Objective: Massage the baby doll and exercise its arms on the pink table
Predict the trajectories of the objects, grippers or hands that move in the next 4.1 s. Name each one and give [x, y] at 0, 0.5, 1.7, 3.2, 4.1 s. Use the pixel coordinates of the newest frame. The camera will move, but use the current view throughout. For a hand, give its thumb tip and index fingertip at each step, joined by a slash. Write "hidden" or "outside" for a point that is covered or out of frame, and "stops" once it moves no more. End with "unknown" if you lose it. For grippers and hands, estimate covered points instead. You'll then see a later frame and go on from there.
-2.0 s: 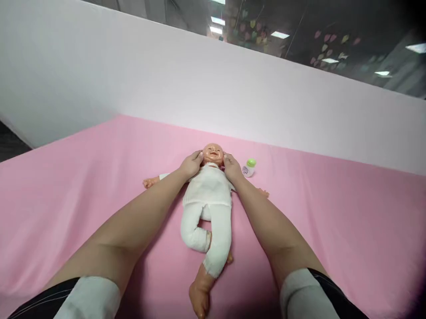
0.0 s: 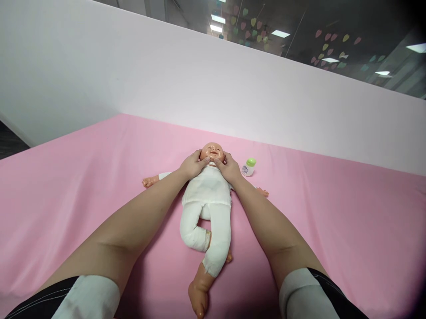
left hand: [210, 158]/[207, 153] [204, 153]/[204, 151] [244, 151]/[243, 159] [203, 129]/[225, 135] [201, 128]/[219, 135]
right hand: [214, 159]/[220, 152] [223, 155]/[220, 152] [251, 162]/[247, 160] [191, 178]/[203, 142] [198, 174]/[204, 144]

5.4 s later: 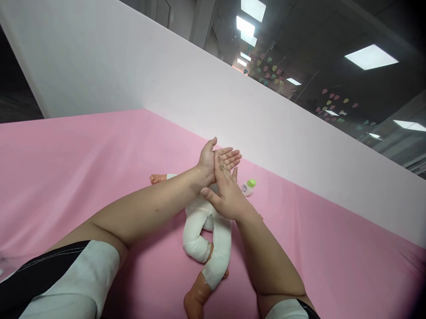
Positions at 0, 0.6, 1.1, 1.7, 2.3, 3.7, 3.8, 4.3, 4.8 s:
baby doll in white outfit: [205, 204] [205, 204] [205, 204] [205, 204] [205, 204] [213, 201] [214, 200] [207, 202] [205, 200]
left hand: [216, 138]/[231, 146] [210, 135]/[222, 142] [219, 139]/[231, 149] [222, 141]/[236, 151] [220, 145]/[226, 152] [228, 230]/[238, 229] [226, 226]/[238, 220] [210, 185]/[215, 180] [209, 183]/[213, 180]
right hand: [199, 187]/[217, 153] [196, 194]/[210, 157] [204, 180]/[217, 154] [204, 179]/[218, 152] [212, 187]/[209, 169] [226, 191]/[223, 183] [226, 192]/[223, 183] [223, 192]/[222, 183] [196, 236]/[192, 208]

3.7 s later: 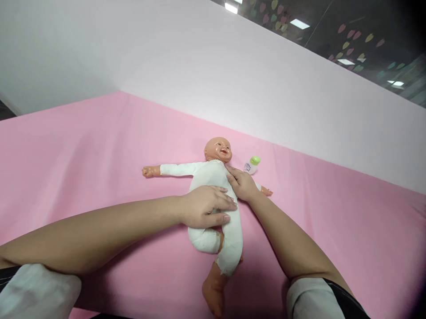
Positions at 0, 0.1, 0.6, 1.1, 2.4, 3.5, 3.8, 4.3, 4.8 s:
left hand: [231, 220]/[243, 216] [230, 215]/[243, 206] [208, 170]/[213, 163] [206, 168]/[211, 164] [211, 174]/[216, 164] [207, 169]/[210, 162] [221, 196]/[231, 197] [217, 186]/[225, 174] [207, 170]/[211, 162]
right hand: [227, 174]/[223, 165] [227, 175]/[223, 165] [224, 176]/[221, 165] [197, 230]/[190, 200] [227, 173]/[221, 167] [215, 187]/[213, 168] [227, 171]/[221, 168] [227, 171]/[221, 169] [205, 213]/[195, 199]

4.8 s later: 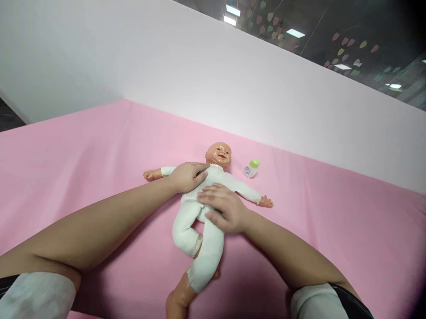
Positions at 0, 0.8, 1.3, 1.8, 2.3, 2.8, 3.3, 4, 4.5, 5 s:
left hand: [207, 173]/[211, 166] [205, 171]/[208, 166] [178, 174]/[179, 164] [170, 167]/[160, 161] [170, 164]/[163, 148] [166, 158]/[165, 151] [166, 154]/[166, 156] [166, 155]/[169, 156] stops
right hand: [204, 216]/[195, 202] [219, 190]/[215, 174] [245, 188]/[250, 177] [257, 192]/[258, 183] [261, 187]/[266, 178] [265, 185]/[265, 184] [264, 180]/[264, 186] [262, 182]/[261, 189] [260, 191]/[261, 187] [262, 182]/[258, 187]

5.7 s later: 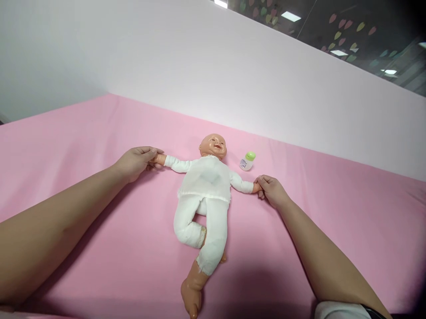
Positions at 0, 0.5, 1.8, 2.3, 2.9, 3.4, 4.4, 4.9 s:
left hand: [162, 152]/[163, 154] [161, 157]/[163, 153] [162, 154]/[161, 157] [163, 156]/[163, 154] [165, 154]/[163, 157] [165, 154]/[161, 152] [195, 173]/[194, 166] [192, 173]/[192, 164]
right hand: [256, 177]/[255, 184] [256, 181]/[253, 176] [254, 181]/[258, 183] [258, 175]/[256, 176] [256, 182]/[256, 182] [259, 175]/[257, 176] [234, 181]/[238, 171] [235, 183]/[236, 168]

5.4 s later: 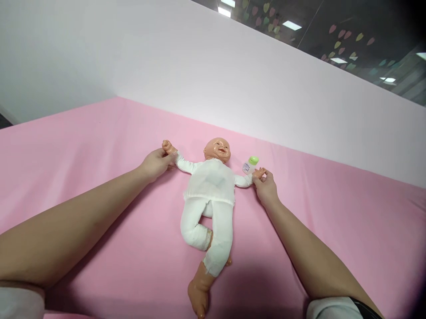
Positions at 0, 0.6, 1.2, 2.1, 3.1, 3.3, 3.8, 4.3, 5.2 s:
left hand: [180, 154]/[175, 157] [200, 181]/[206, 173] [171, 154]/[167, 151] [201, 184]/[207, 177] [187, 163]/[186, 152] [200, 183]/[206, 175] [182, 158]/[180, 154] [175, 154]/[170, 151] [172, 153]/[168, 146]
right hand: [253, 175]/[261, 169] [234, 192]/[228, 180] [257, 172]/[260, 173] [233, 193]/[227, 185] [249, 180]/[257, 169] [233, 193]/[231, 185] [252, 178]/[256, 169] [258, 174]/[263, 170] [257, 174]/[265, 166]

